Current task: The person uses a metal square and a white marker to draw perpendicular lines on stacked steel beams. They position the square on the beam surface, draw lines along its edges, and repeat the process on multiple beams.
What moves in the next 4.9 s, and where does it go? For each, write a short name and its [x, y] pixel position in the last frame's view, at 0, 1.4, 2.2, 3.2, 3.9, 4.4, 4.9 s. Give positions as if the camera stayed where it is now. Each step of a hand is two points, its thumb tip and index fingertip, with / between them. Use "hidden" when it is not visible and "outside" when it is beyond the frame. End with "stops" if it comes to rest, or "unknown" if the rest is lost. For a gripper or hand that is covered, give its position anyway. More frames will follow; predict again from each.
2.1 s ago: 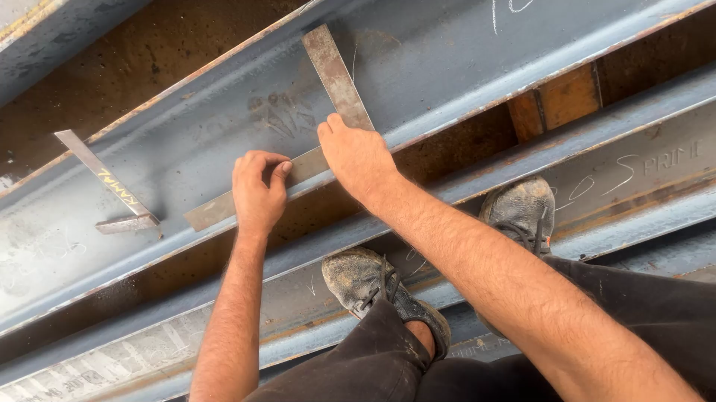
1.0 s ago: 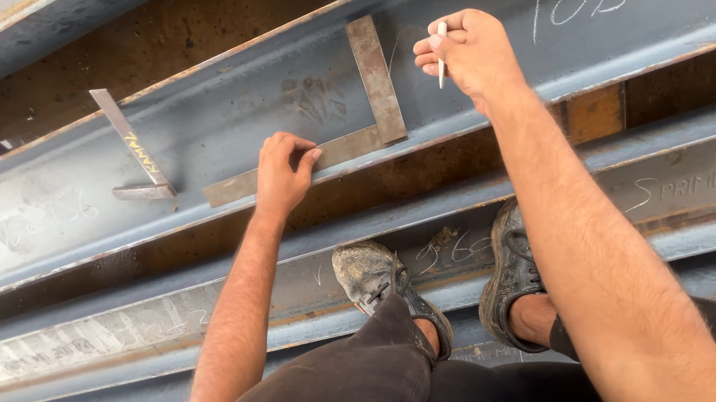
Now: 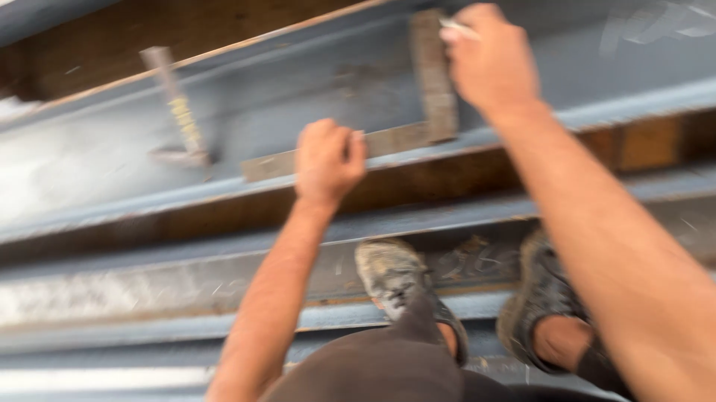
large metal try square: [380, 143] [382, 142] [382, 142] [363, 154] [433, 72] [439, 79] [439, 65]
white chalk marker: [459, 28] hidden [451, 26] [489, 69] [455, 229] [458, 228] hidden
left hand: [357, 134]/[347, 143] [358, 136]/[352, 139] [356, 136]/[350, 139] [367, 174]/[341, 141] [413, 220]/[399, 135] [399, 175]/[404, 142] [393, 172]/[395, 163]
right hand: [454, 26]/[459, 25] [466, 127]/[468, 143] [455, 36]/[455, 25] [476, 53]/[485, 69] [428, 172]/[431, 182] [437, 166]/[439, 178] [391, 157]/[412, 149]

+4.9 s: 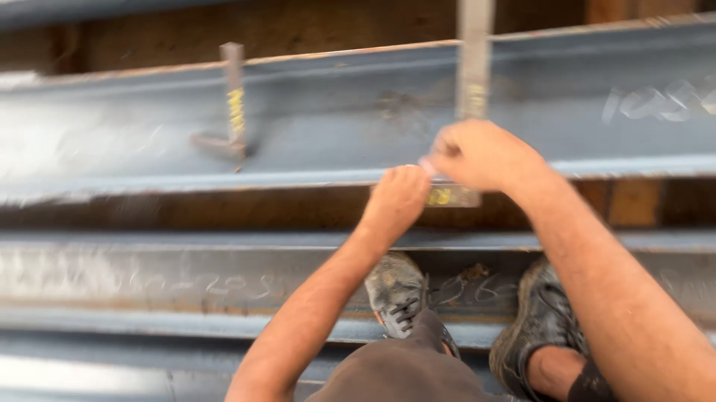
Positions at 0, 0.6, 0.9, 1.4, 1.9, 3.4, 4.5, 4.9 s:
large metal try square: [473, 103] [480, 113] [473, 143] [469, 113] [465, 120] [463, 127] stops
small metal try square marked KAMAL: [236, 114] [210, 113] [379, 61] [580, 111] [523, 116] [493, 109] stops
left hand: [417, 188]/[420, 180] [431, 203]/[424, 188] [418, 195]/[422, 182] [413, 195]/[421, 176] [413, 195]/[422, 175] [411, 190]/[421, 168] stops
right hand: [424, 169]/[441, 167] [202, 124]/[210, 117] [360, 78]/[382, 109] [561, 113]/[551, 105] [544, 119]/[528, 109] [502, 117]/[502, 111] stops

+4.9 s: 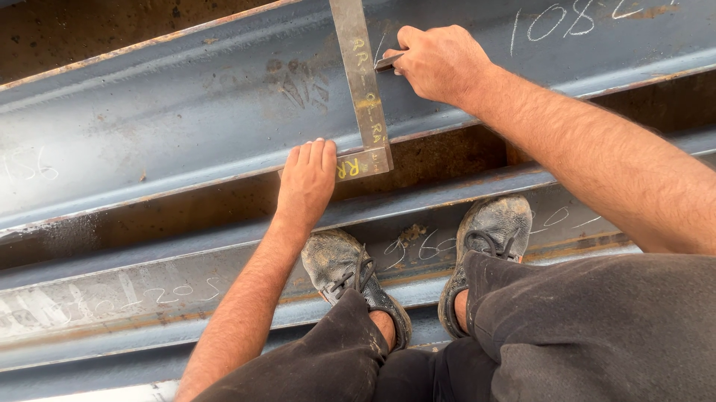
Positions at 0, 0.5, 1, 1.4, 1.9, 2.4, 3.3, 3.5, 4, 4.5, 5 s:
large metal try square: [365, 89] [364, 87] [364, 83] [366, 83] [369, 81] [371, 82] [373, 81] [374, 81] [373, 74] stops
small metal try square marked KAMAL: [389, 61] [386, 61] [388, 61] [460, 34] [409, 60] stops
white chalk marker: hidden hidden hidden hidden [417, 136] [406, 135] [406, 179] [411, 144] [403, 93] outside [407, 27]
right hand: [395, 69]/[401, 65] [394, 71]/[400, 64] [402, 69]/[405, 70] [475, 81]/[476, 59] [409, 126]/[402, 113] [412, 133]/[408, 120] [399, 179]/[401, 170] [407, 155]/[406, 145] [404, 86]/[404, 82] [375, 1]/[379, 1] outside

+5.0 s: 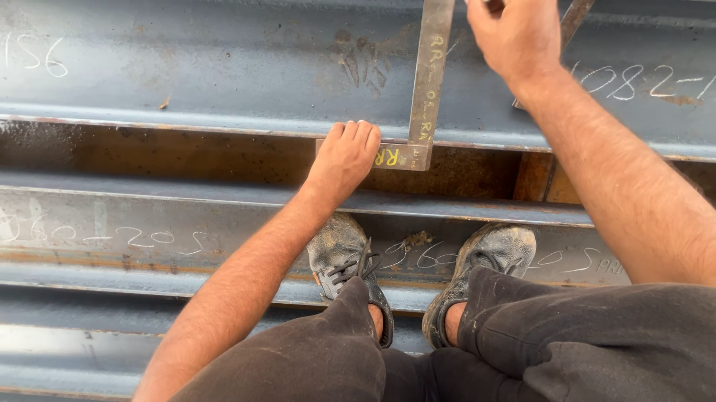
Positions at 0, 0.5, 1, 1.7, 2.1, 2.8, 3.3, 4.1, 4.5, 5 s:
large metal try square: [428, 78] [431, 78] [284, 62] [285, 51] stops
small metal try square marked KAMAL: [571, 22] [571, 22] [571, 22] [597, 84] [488, 212] [455, 164] [465, 170] [468, 171] [468, 170] [428, 171]
white chalk marker: [488, 43] [498, 79] [531, 95] [575, 116] [472, 207] [471, 215] [450, 196] [445, 192] [438, 186] [430, 158]
left hand: [362, 148]/[370, 131] [362, 145]/[366, 135] [193, 129]/[215, 118] [184, 123]/[215, 104] [455, 250]/[446, 193] [394, 154]/[408, 142] [403, 156]/[409, 146] [409, 159]/[410, 147] [406, 158]/[411, 146] [394, 155]/[405, 144]
right hand: [478, 4]/[483, 14] [518, 66]/[508, 75] [541, 96]/[556, 79] [537, 120]/[544, 112] [445, 211]/[439, 201] [465, 209]/[461, 207] [463, 202]/[458, 197] [457, 198]/[444, 191] [448, 192]/[437, 185] [426, 158]/[426, 159]

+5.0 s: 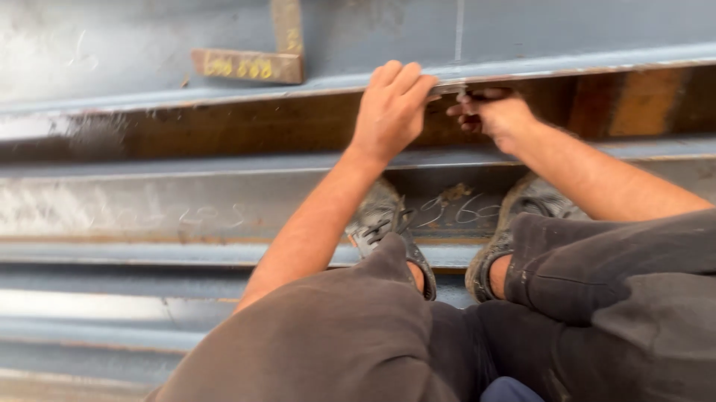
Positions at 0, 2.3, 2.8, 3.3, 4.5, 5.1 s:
small metal try square marked KAMAL: [445, 88] outside outside outside outside outside
white chalk marker: [464, 98] hidden outside outside outside outside
left hand: [419, 95]/[431, 80] outside outside outside outside outside

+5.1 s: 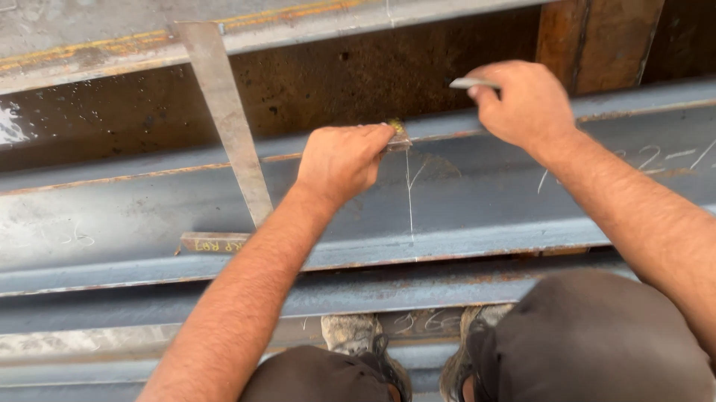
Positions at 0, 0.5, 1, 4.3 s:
small metal try square marked KAMAL: [397, 134] [399, 129] [399, 131] outside
white chalk marker: [472, 84] [409, 110] [417, 107] hidden
left hand: [379, 142]/[386, 136] [378, 138]/[380, 139] [376, 139]/[379, 142] outside
right hand: [474, 89]/[466, 80] [419, 112]/[414, 110] [428, 102]/[422, 102] unknown

